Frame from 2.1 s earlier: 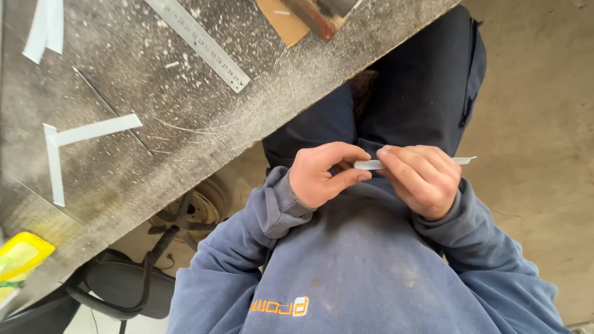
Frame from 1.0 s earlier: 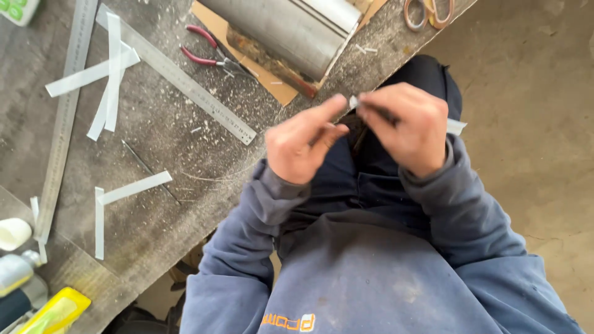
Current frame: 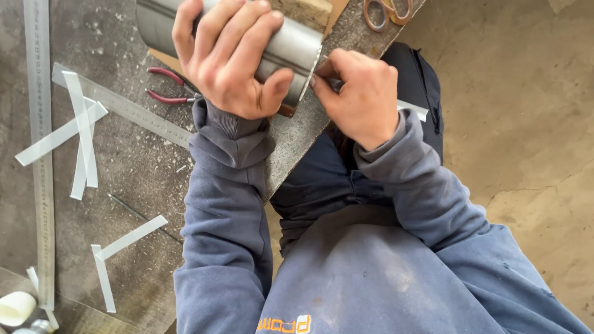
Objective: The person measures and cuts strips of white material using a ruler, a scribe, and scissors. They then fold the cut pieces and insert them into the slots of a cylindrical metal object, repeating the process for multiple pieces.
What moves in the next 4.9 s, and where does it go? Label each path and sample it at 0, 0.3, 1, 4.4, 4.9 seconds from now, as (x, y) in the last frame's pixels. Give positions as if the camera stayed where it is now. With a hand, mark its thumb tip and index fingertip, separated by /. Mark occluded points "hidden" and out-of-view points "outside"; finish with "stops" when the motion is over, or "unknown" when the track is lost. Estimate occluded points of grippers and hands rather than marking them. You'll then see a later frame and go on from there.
white plastic strip: (371, 96) (329, 76) (315, 74) hidden hidden
left hand: (291, 69)/(273, 13) (271, 81)/(273, 11) (270, 72)/(271, 17) unknown
right hand: (314, 77)/(325, 73) (329, 83)/(325, 65) (318, 86)/(319, 61) unknown

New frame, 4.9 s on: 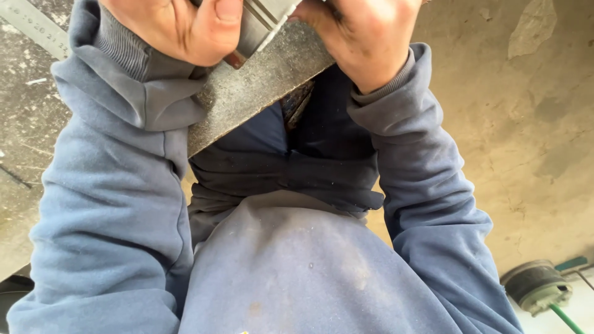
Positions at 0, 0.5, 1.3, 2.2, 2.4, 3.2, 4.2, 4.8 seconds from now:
white plastic strip: outside outside outside (41, 140) (116, 148) (216, 215) (166, 150) (149, 204)

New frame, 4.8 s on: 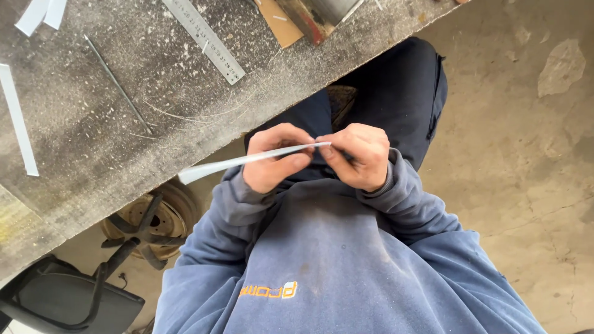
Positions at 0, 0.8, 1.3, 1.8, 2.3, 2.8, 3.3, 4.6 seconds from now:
white plastic strip: (252, 159) (259, 169) (254, 179) (249, 177) (250, 181) (240, 187) (243, 188) (246, 193)
scissors with brass handles: hidden hidden hidden hidden (443, 32) (304, 153) (295, 155) (295, 155)
left hand: (300, 159)/(302, 136) (318, 142)/(315, 143) (316, 141)/(321, 150) (310, 135)/(313, 142) (310, 135)/(313, 140) (295, 128)/(297, 132) (298, 132)/(297, 133) (294, 135)/(294, 134)
right hand: (322, 146)/(323, 142) (337, 145)/(330, 145) (419, 27)/(414, 34) (495, 9)/(493, 7) (462, 36)/(460, 36) (328, 205)/(318, 173) (321, 207)/(316, 174) (318, 206)/(318, 175)

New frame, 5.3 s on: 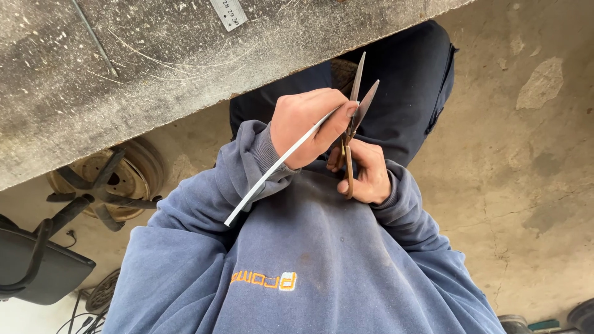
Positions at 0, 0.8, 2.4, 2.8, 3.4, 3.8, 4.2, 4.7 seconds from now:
white plastic strip: (283, 159) (278, 162) (219, 59) (204, 39) (187, 26) (196, 19) (202, 22) (207, 25)
scissors with brass handles: (349, 131) (351, 131) (535, 1) (535, 1) (535, 1) hidden hidden hidden
short steel ruler: (228, 13) (228, 13) (228, 13) outside outside outside outside outside
left hand: (353, 109)/(347, 109) (355, 115)/(349, 114) (272, 98)/(258, 60) (264, 93)/(258, 48) (254, 84)/(256, 32) (257, 84)/(267, 32) (259, 84)/(269, 33) (256, 77)/(273, 36)
right hand: (337, 191)/(334, 161) (329, 185)/(333, 165) (538, 32)/(532, 24) (297, 77)/(316, 16) (289, 106)/(278, 98) (281, 114)/(268, 109) (273, 118)/(276, 92) (298, 110)/(302, 90)

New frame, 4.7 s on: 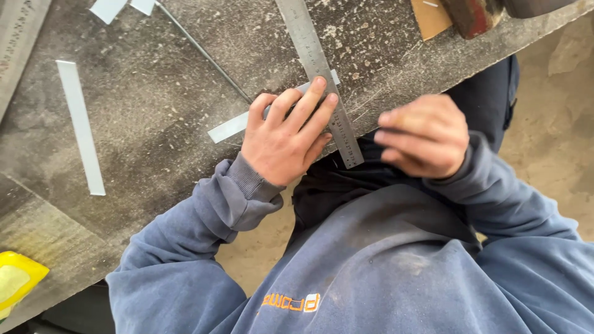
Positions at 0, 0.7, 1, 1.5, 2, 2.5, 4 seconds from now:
white plastic strip: (273, 107) (276, 112) (280, 112) (284, 114) (287, 110) (287, 113) (281, 115)
short steel ruler: (314, 63) (336, 112) (319, 67) (326, 73) (331, 82) (334, 91) (340, 116)
thin metal scribe: (204, 52) (234, 89) (298, 86) (422, 78) (421, 86) (419, 87) hidden
left hand: (324, 134)/(333, 95) (335, 141)/(343, 105) (339, 147)/(336, 104) (345, 146)/(339, 103) (341, 146)/(334, 98) (341, 146)/(334, 100) (333, 148)/(333, 102)
right hand: (375, 155)/(375, 136) (248, 65)/(240, 54) (377, 50)/(378, 50) (372, 77)/(373, 69) (351, 76)/(366, 82) (360, 81)/(365, 87) unknown

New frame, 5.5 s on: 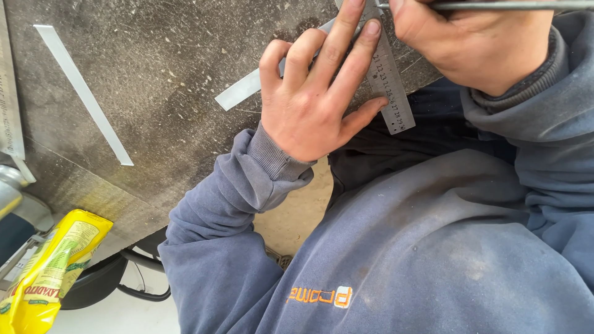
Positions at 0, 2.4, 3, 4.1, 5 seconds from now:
short steel ruler: (379, 51) (377, 64) (377, 64) (375, 68) (366, 47)
thin metal scribe: hidden hidden (511, 16) hidden (500, 10)
left hand: (369, 98)/(365, 27) (359, 105)/(368, 27) (362, 102)/(365, 27) (368, 99)/(366, 21) (362, 94)/(355, 24)

